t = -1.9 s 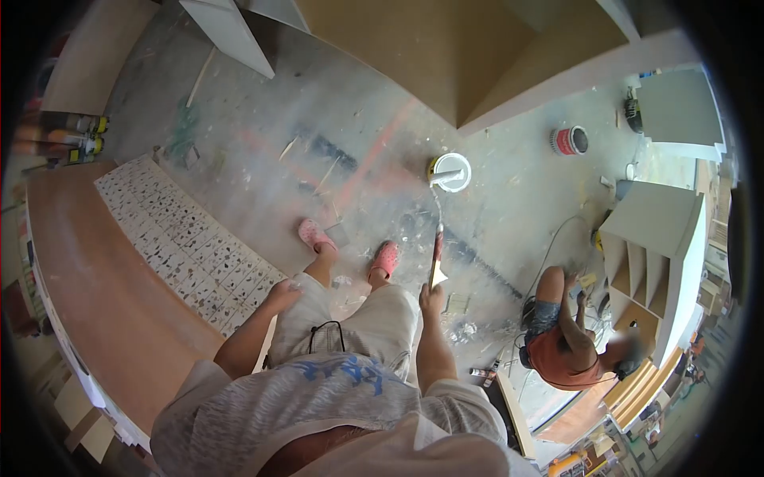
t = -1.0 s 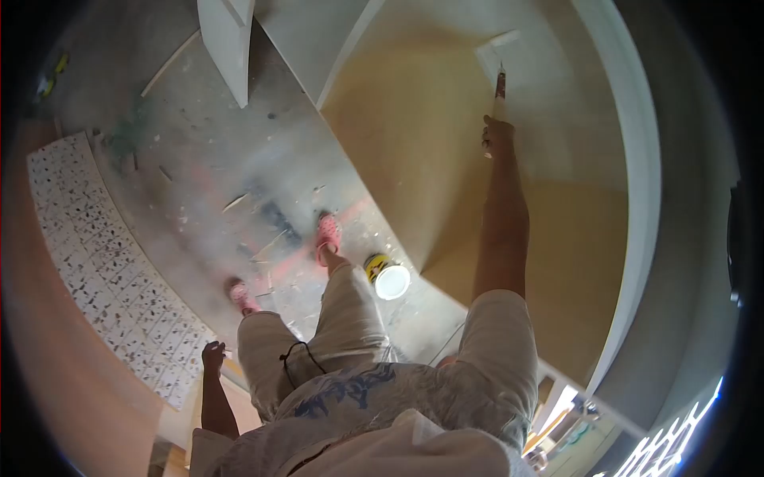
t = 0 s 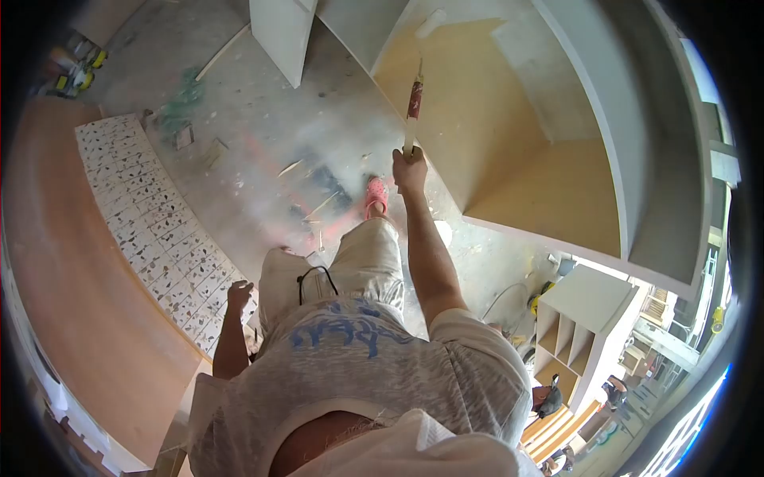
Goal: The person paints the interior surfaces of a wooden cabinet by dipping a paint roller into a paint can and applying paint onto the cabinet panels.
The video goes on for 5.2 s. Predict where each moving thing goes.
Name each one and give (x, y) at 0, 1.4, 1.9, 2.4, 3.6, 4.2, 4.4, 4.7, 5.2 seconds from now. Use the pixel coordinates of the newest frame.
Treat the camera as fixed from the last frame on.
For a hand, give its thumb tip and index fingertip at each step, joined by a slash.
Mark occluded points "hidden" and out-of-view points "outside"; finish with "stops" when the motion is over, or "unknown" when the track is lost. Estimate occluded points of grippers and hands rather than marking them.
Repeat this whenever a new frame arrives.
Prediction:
paint roller with red and wooden handle: (417, 92) (504, 46) (477, 67) (421, 111) (462, 77) (391, 127) (399, 117) (393, 123) (391, 125)
left hand: (252, 283)/(248, 281) (305, 140)/(303, 136) (349, 132)/(353, 127) (345, 146)/(351, 139) (304, 107)/(298, 101) (313, 111)/(309, 107) (305, 111)/(300, 108) (300, 109)/(295, 107) (299, 108)/(294, 105)
right hand: (400, 151)/(412, 148) (505, 70)/(513, 71) (480, 95)/(489, 99) (417, 146)/(424, 148) (466, 102)/(471, 100) (389, 162)/(396, 158) (398, 151)/(405, 148) (392, 158)/(399, 153) (388, 156)/(396, 145)

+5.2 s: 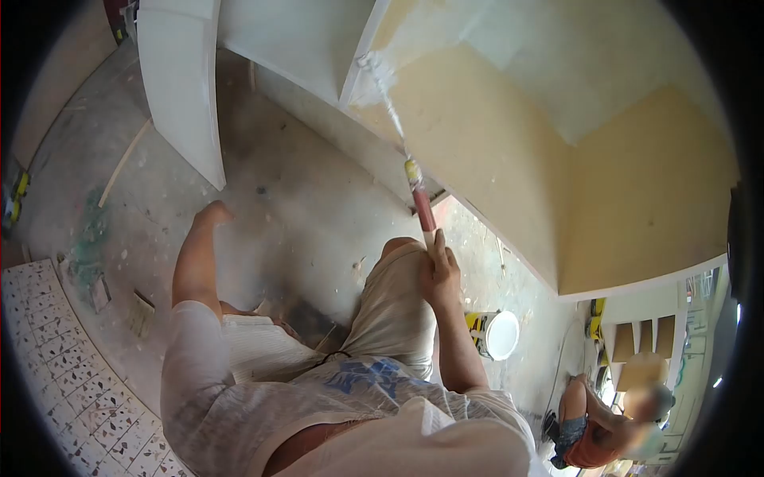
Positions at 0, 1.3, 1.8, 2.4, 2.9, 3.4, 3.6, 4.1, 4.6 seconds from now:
paint roller with red and wooden handle: (418, 191) (419, 188) (521, 130) (478, 51) (462, 62) (415, 175) (447, 108) (483, 63) (482, 29)
left hand: (230, 218)/(221, 215) (220, 227)/(212, 230) (220, 226)/(213, 228) (223, 231)/(217, 234) (213, 240)/(207, 246) (251, 213)/(245, 210) (238, 222)/(231, 221) (227, 228)/(223, 229) (230, 217)/(222, 213)
right hand: (432, 257)/(443, 229) (426, 251)/(437, 224) (560, 228)/(560, 188) (481, 70)/(484, 72) (465, 87)/(464, 82) (424, 284)/(445, 236) (461, 174)/(473, 143) (514, 140)/(511, 106) (486, 55)/(485, 55)

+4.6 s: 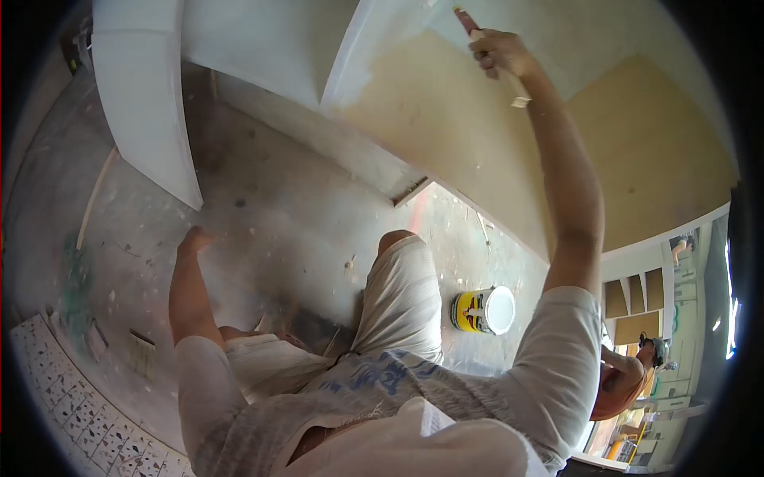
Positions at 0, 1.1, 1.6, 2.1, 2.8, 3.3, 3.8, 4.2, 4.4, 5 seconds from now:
paint roller with red and wooden handle: (468, 24) (480, 88) (433, 147) (419, 131) (457, 46) (549, 75) outside hidden hidden hidden
left hand: (215, 237)/(205, 234) (211, 248)/(203, 251) (215, 242)/(209, 245) (203, 254)/(196, 256) (282, 293)/(274, 288) outside unknown
right hand: (473, 50)/(471, 50) (509, 180)/(511, 139) (441, 232)/(460, 189) (410, 208)/(431, 171) (443, 99)/(457, 73) (534, 97)/(538, 106) outside (145, 19)/(128, 32) unknown

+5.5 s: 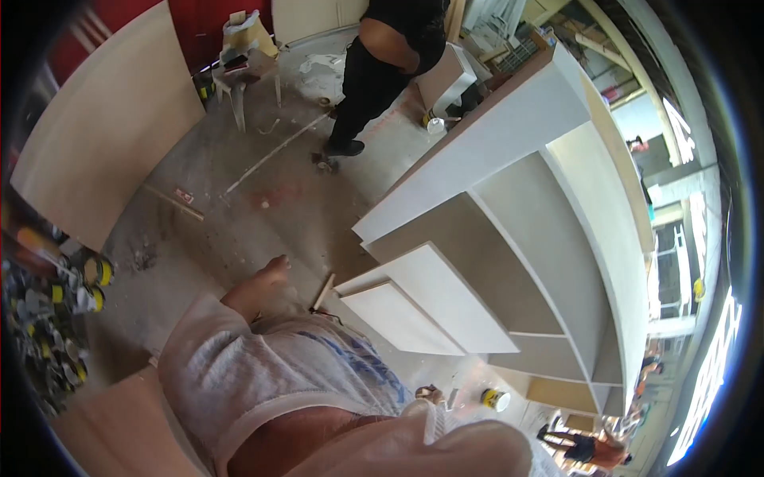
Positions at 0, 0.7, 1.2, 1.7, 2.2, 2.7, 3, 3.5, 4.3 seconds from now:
paint roller with red and wooden handle: (434, 395) (377, 404) (375, 411) (353, 400) (348, 401) (376, 420) (379, 415) (384, 391) (349, 373)
left hand: (287, 271)/(286, 266) (239, 245)/(238, 246) (237, 251)/(235, 253) (246, 243)/(246, 244) (276, 196)/(280, 196) outside outside (147, 29)/(156, 13) (218, 227)/(217, 226)
right hand: (432, 387)/(430, 385) (377, 396)/(379, 400) (370, 398)/(370, 400) (345, 391)/(351, 397) (341, 392)/(344, 394) (369, 405)/(368, 409) (376, 402)/(382, 406) (370, 380)/(370, 383) (324, 362)/(323, 366)

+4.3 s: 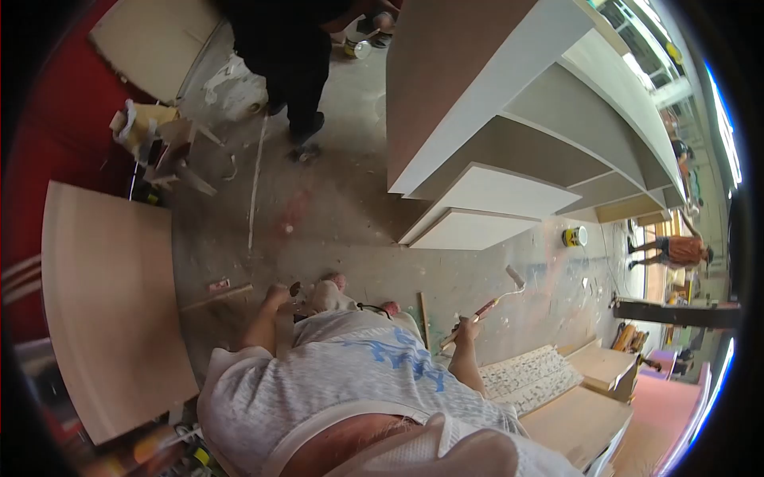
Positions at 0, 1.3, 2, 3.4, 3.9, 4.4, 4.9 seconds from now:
paint roller with red and wooden handle: (486, 309) (486, 338) (474, 307) (450, 261) (427, 267) (436, 261) (433, 266)
left hand: (290, 291)/(287, 290) (319, 301)/(314, 298) (314, 247)/(310, 245) (366, 35)/(348, 9) (317, 143)/(316, 141) (289, 161)/(286, 160) (303, 164)/(299, 164)
right hand: (462, 316)/(463, 319) (466, 341)/(467, 342) (443, 315)/(443, 319) (426, 259)/(428, 264) (403, 268)/(403, 273) (412, 261)/(412, 264) (407, 269)/(406, 273)

